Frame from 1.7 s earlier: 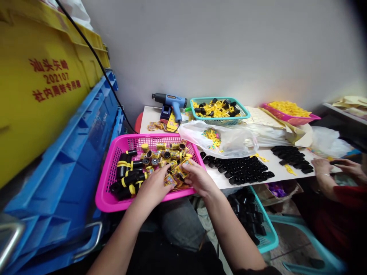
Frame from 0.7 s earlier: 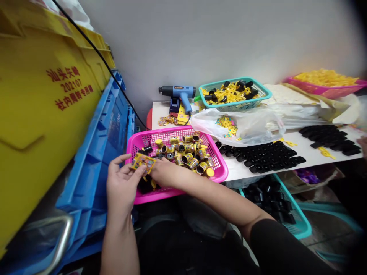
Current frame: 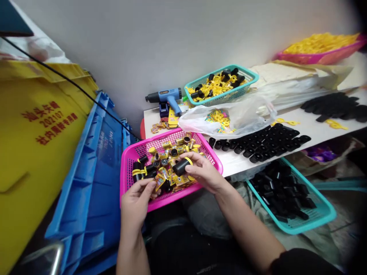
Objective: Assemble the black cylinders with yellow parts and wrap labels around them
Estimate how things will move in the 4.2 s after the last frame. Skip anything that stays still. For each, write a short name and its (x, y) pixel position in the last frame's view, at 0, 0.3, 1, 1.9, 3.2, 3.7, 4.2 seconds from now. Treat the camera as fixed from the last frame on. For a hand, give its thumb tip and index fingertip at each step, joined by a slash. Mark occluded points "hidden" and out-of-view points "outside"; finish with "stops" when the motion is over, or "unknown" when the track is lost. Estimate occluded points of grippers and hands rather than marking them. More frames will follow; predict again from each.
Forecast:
yellow printed label sleeve: (160, 180) (170, 176) (168, 178) (165, 179) (162, 188) (163, 191) (175, 151)
black cylinder with yellow cap: (182, 166) (186, 168) (187, 167) (181, 172) (170, 182) (168, 189) (179, 149)
left hand: (153, 182)/(152, 181) (167, 185)/(162, 178) (162, 181)/(151, 169) (157, 179)/(156, 177) (168, 189)/(164, 181) (174, 192)/(169, 181) (185, 155)/(178, 143)
right hand: (183, 169)/(180, 158) (191, 167)/(187, 162) (193, 166)/(186, 161) (186, 173)/(183, 166) (173, 189)/(173, 174) (178, 181)/(166, 178) (190, 160)/(191, 167)

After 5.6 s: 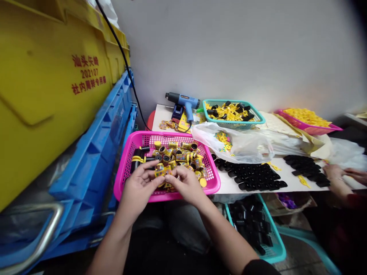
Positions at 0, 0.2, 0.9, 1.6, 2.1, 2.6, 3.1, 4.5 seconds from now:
yellow printed label sleeve: (163, 172) (149, 168) (161, 176) (170, 183) (175, 183) hidden hidden hidden
black cylinder with yellow cap: hidden hidden (182, 169) (178, 182) (179, 182) hidden hidden hidden
yellow printed label sleeve: hidden hidden hidden hidden hidden hidden (169, 166) (169, 175)
left hand: (164, 175)/(157, 163) (149, 168)/(143, 158) (158, 173)/(157, 170) (179, 187)/(176, 176) (186, 187)/(183, 177) (182, 154)/(178, 144) (164, 169)/(159, 161) (169, 172)/(169, 169)
right hand: (166, 173)/(173, 183) (161, 172)/(160, 174) (184, 173)/(184, 161) (187, 178)/(180, 173) (189, 175)/(179, 171) (179, 175)/(179, 176) (168, 172)/(171, 177) (181, 182)/(180, 170)

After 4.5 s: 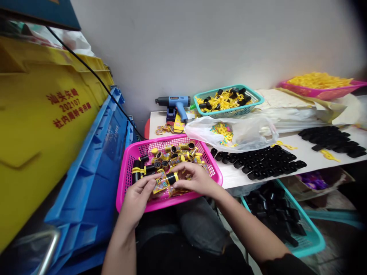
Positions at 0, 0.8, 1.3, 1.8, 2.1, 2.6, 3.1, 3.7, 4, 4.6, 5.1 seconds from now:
yellow printed label sleeve: (161, 183) (168, 185) (182, 172) (189, 146) hidden hidden hidden hidden hidden hidden hidden
black cylinder with yellow cap: (171, 178) (172, 185) (187, 172) (190, 146) hidden hidden hidden hidden hidden hidden hidden
yellow printed label sleeve: hidden hidden hidden hidden hidden (181, 183) (165, 182) (129, 178) (129, 178) (147, 183) (160, 182)
black cylinder with yellow cap: hidden hidden hidden hidden hidden hidden hidden hidden hidden (160, 173) (169, 179)
left hand: (158, 180)/(161, 176) (178, 183)/(173, 176) (193, 175)/(187, 164) (195, 152)/(187, 138) (168, 165)/(166, 157) (153, 181)/(155, 175) (168, 188)/(162, 172) (124, 177)/(122, 175) (123, 176)/(122, 174) (143, 179)/(146, 175) (169, 183)/(165, 172)
right hand: (172, 187)/(171, 175) (180, 178)/(174, 173) (199, 167)/(188, 163) (199, 158)/(197, 157) (174, 192)/(183, 193) (181, 184)/(183, 184) (164, 185)/(164, 171) (151, 178)/(149, 178) (146, 182)/(144, 173) (164, 173)/(163, 164) (173, 179)/(170, 173)

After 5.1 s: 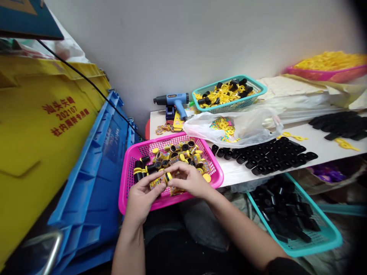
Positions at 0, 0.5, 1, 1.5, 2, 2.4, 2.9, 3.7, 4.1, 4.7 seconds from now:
yellow printed label sleeve: (157, 183) (165, 188) hidden hidden hidden hidden hidden hidden hidden hidden
black cylinder with yellow cap: (165, 179) (169, 186) hidden hidden hidden hidden hidden hidden hidden hidden
yellow printed label sleeve: hidden hidden hidden (177, 188) (166, 183) (167, 180) (156, 179) (130, 175) (141, 180) (155, 176)
black cylinder with yellow cap: hidden hidden hidden hidden hidden hidden hidden hidden (159, 172) (171, 173)
left hand: (166, 184)/(162, 172) (174, 191)/(169, 181) (181, 157)/(176, 146) (151, 173)/(153, 170) (169, 186)/(167, 172) (170, 183)/(167, 170) (154, 188)/(159, 192) (122, 174)/(121, 171) (133, 178)/(133, 176) (147, 177)/(147, 176)
right hand: (169, 180)/(167, 173) (176, 181)/(167, 177) (186, 174)/(188, 177) (180, 184)/(188, 192) (171, 176)/(177, 177) (174, 164)/(183, 168) (162, 178)/(166, 182) (149, 199)/(141, 191) (161, 177)/(158, 166) (177, 173)/(173, 169)

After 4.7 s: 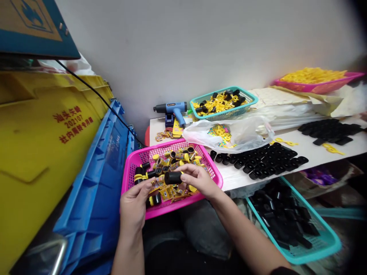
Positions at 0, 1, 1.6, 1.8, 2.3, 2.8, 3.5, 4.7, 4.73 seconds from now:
yellow printed label sleeve: (158, 181) (161, 183) (161, 185) (162, 190) (172, 198) hidden hidden hidden hidden
black cylinder with yellow cap: (174, 177) (175, 184) (171, 184) (167, 189) (176, 199) hidden hidden hidden hidden
yellow printed label sleeve: hidden hidden hidden hidden hidden hidden (163, 192) (133, 183) (133, 183)
left hand: (150, 182)/(150, 181) (153, 183)/(155, 177) (167, 189)/(161, 174) (170, 194)/(166, 182) (181, 206)/(179, 193) (177, 161)/(167, 147) (141, 180)/(142, 176) (126, 184)/(123, 181) (126, 184)/(123, 182)
right hand: (180, 178)/(175, 174) (180, 178)/(176, 185) (175, 190)/(173, 180) (173, 200)/(170, 184) (185, 200)/(170, 187) (192, 167)/(189, 166) (168, 187)/(165, 189) (134, 205)/(140, 194) (134, 208)/(139, 195)

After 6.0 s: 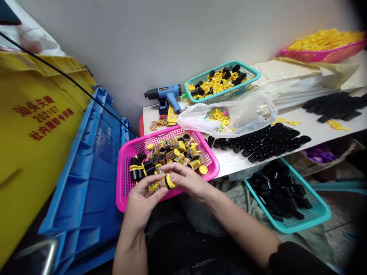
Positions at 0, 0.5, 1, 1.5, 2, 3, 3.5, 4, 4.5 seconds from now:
yellow printed label sleeve: (156, 186) (163, 183) (162, 190) (162, 183) (164, 178) hidden hidden hidden hidden
black cylinder with yellow cap: (165, 183) (167, 178) (165, 183) (170, 181) (170, 177) hidden hidden hidden hidden
yellow printed label sleeve: hidden hidden hidden hidden hidden hidden (152, 181) (129, 178) (126, 183)
left hand: (167, 188)/(162, 178) (162, 186)/(158, 173) (161, 189)/(153, 179) (172, 185)/(165, 174) (166, 178)/(166, 168) (142, 169)/(144, 164) (151, 182)/(148, 172) (123, 179)/(122, 174) (119, 181)/(122, 177)
right hand: (170, 179)/(160, 174) (170, 178)/(164, 164) (171, 183)/(166, 161) (175, 171)/(165, 165) (191, 163)/(174, 164) (164, 172)/(165, 174) (162, 176)/(154, 171) (138, 179)/(135, 176) (141, 172)/(139, 163)

